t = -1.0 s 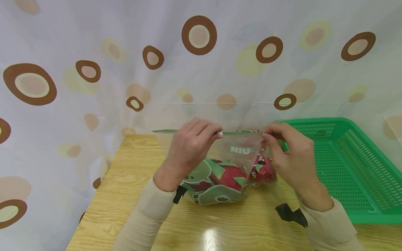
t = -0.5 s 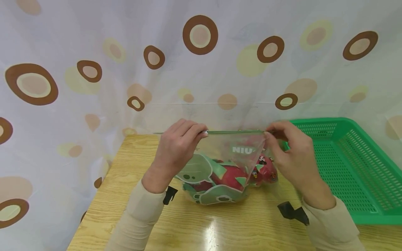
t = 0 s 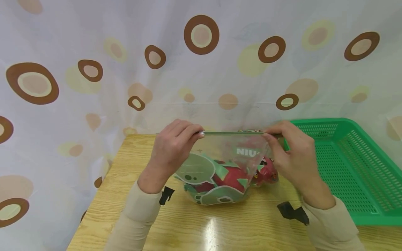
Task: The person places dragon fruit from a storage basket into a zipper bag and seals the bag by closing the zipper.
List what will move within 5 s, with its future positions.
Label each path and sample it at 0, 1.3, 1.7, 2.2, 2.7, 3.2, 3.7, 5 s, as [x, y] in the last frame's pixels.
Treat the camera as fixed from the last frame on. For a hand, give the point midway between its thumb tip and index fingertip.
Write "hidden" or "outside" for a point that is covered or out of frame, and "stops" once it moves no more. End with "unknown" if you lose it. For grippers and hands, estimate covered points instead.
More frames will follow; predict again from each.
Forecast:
clear zipper bag with green cartoon print, holding dragon fruit: [217, 169] [217, 171] [217, 173] [218, 173] [220, 175] [222, 176] stops
left hand: [208, 133] [188, 135] [192, 136] [189, 136] [195, 137] [197, 139] [204, 144] [202, 141]
right hand: [264, 134] [256, 136] [244, 140] [241, 141] [224, 140] [215, 141] [209, 142] [209, 141]

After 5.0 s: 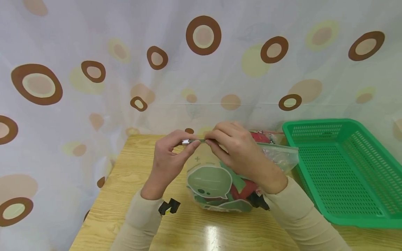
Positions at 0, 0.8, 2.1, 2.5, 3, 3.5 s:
clear zipper bag with green cartoon print, holding dragon fruit: [226, 178] [221, 173] [211, 157] [202, 154] [206, 152] [205, 155]
left hand: [204, 142] [191, 134] [196, 154] [190, 148] [189, 139] [201, 158]
right hand: [211, 142] [214, 135] [224, 137] [213, 171] [212, 172] [209, 169]

